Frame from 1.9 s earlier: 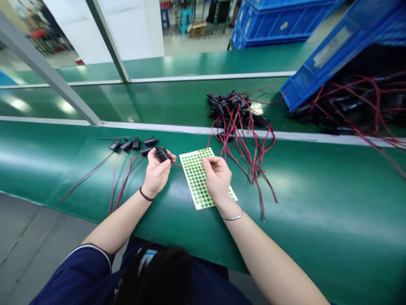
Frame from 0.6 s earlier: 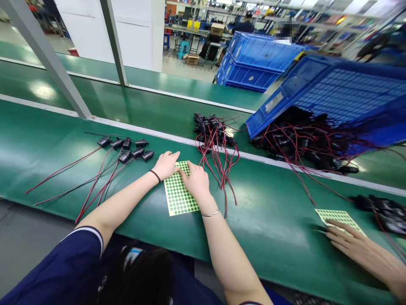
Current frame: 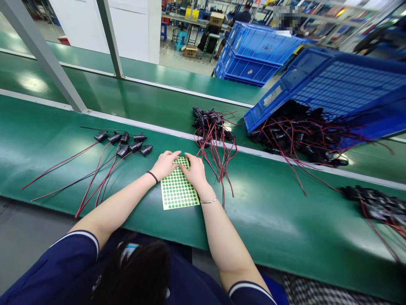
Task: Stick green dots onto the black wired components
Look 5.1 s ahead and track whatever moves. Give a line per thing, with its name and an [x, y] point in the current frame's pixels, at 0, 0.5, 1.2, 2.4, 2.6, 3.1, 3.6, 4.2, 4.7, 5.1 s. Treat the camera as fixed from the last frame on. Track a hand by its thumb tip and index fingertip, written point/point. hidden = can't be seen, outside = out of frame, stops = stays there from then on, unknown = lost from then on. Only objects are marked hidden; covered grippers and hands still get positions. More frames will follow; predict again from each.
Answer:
black component with red wire: hidden hidden hidden hidden [172, 126] [156, 150] [165, 165] [164, 163] [168, 167] [167, 168]
left hand: [177, 164]/[180, 151] [178, 160]/[182, 159] [179, 157]/[180, 162] [181, 158]/[183, 152] [179, 148]/[180, 141] [167, 153]/[159, 150] [173, 165]/[169, 163] [174, 166]/[168, 162] [172, 171]/[170, 164] [172, 172]/[171, 165]
right hand: [181, 164]/[183, 154] [182, 161]/[184, 154] [182, 159]/[181, 160] [209, 106]/[219, 98] [191, 109]/[198, 98] [185, 144]/[189, 137] [176, 163]/[175, 164] [176, 167]/[176, 169] [175, 167]/[177, 170] [174, 170]/[176, 171]

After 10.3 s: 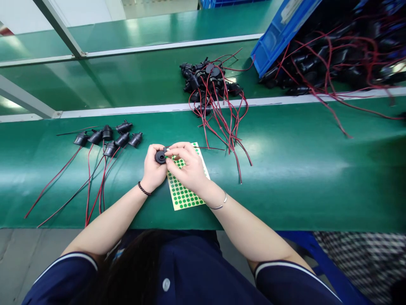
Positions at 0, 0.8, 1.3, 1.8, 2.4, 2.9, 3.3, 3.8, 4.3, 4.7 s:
sheet of green dot stickers: [188, 177] [188, 177] [188, 177] [188, 177] [188, 177] [188, 177] [188, 177] [188, 177] [188, 177] [193, 186]
right hand: [169, 159]/[165, 156] [167, 159]/[168, 154] [168, 163]/[172, 157] [168, 162]/[173, 158] [167, 161]/[172, 158] [166, 161]/[171, 157] [167, 166]/[171, 157] [169, 164]/[172, 155] [170, 164]/[172, 155] [172, 151]/[172, 148]

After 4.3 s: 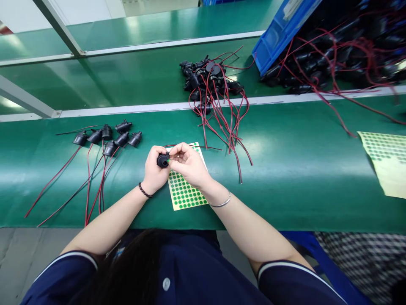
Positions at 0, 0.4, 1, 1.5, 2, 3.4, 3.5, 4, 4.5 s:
sheet of green dot stickers: [187, 177] [192, 186] [197, 191] stops
black component with red wire: [163, 160] [161, 154] [169, 152] [175, 156] stops
green dot sticker: [169, 161] [163, 152] [169, 152] hidden hidden hidden hidden hidden hidden
left hand: [168, 162]/[166, 156] [173, 160]/[164, 151] [177, 159]/[171, 143] [169, 151]/[172, 145] [170, 151]/[171, 148] stops
right hand: [169, 164]/[172, 155] [172, 150]/[172, 147] [174, 145]/[175, 147] [174, 145]/[176, 148] [174, 145]/[175, 149] [175, 146]/[174, 150] stops

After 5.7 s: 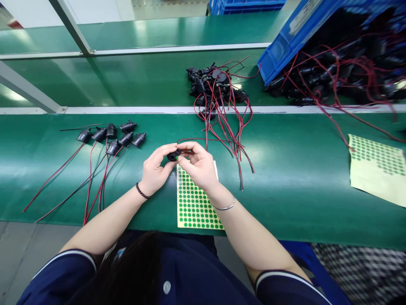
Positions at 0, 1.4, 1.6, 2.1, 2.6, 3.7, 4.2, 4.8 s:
sheet of green dot stickers: [199, 196] [199, 195] [199, 194] [193, 198] [191, 195] stops
black component with red wire: [174, 154] [96, 138] [97, 140] [99, 145] stops
left hand: [176, 161]/[177, 149] [102, 136]/[95, 133] [129, 145]/[125, 136] [192, 178]/[188, 165] [182, 163]/[185, 161] [181, 159]/[182, 154] [182, 160]/[187, 160] [183, 153]/[183, 142]
right hand: [178, 157]/[176, 147] [206, 159]/[202, 157] [205, 166]/[202, 159] [194, 167]/[194, 157] [189, 160]/[186, 155] [187, 155]/[186, 158] [216, 88]/[231, 67] [205, 54]/[221, 7]

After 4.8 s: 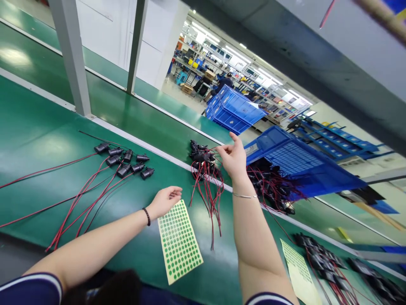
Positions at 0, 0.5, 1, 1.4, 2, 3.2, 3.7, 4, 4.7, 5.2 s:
black component with red wire: [203, 153] [166, 180] [168, 185] [168, 187] [170, 188] [170, 191] [170, 192] stops
green dot sticker: hidden hidden hidden hidden [184, 189] [176, 194] [176, 194] [177, 195] hidden hidden
left hand: [180, 197]/[182, 189] [176, 180]/[171, 174] [177, 188]/[172, 187] [177, 190]/[174, 189] [177, 194]/[175, 187] [171, 195]/[174, 189] [169, 195]/[174, 189] [169, 195]/[174, 188] [169, 196]/[175, 190] [170, 196]/[175, 192]
right hand: [218, 147]/[229, 134] [188, 171]/[194, 159] [179, 191]/[178, 191] [181, 191]/[180, 190] [185, 191]/[184, 194] [177, 195]/[177, 196] stops

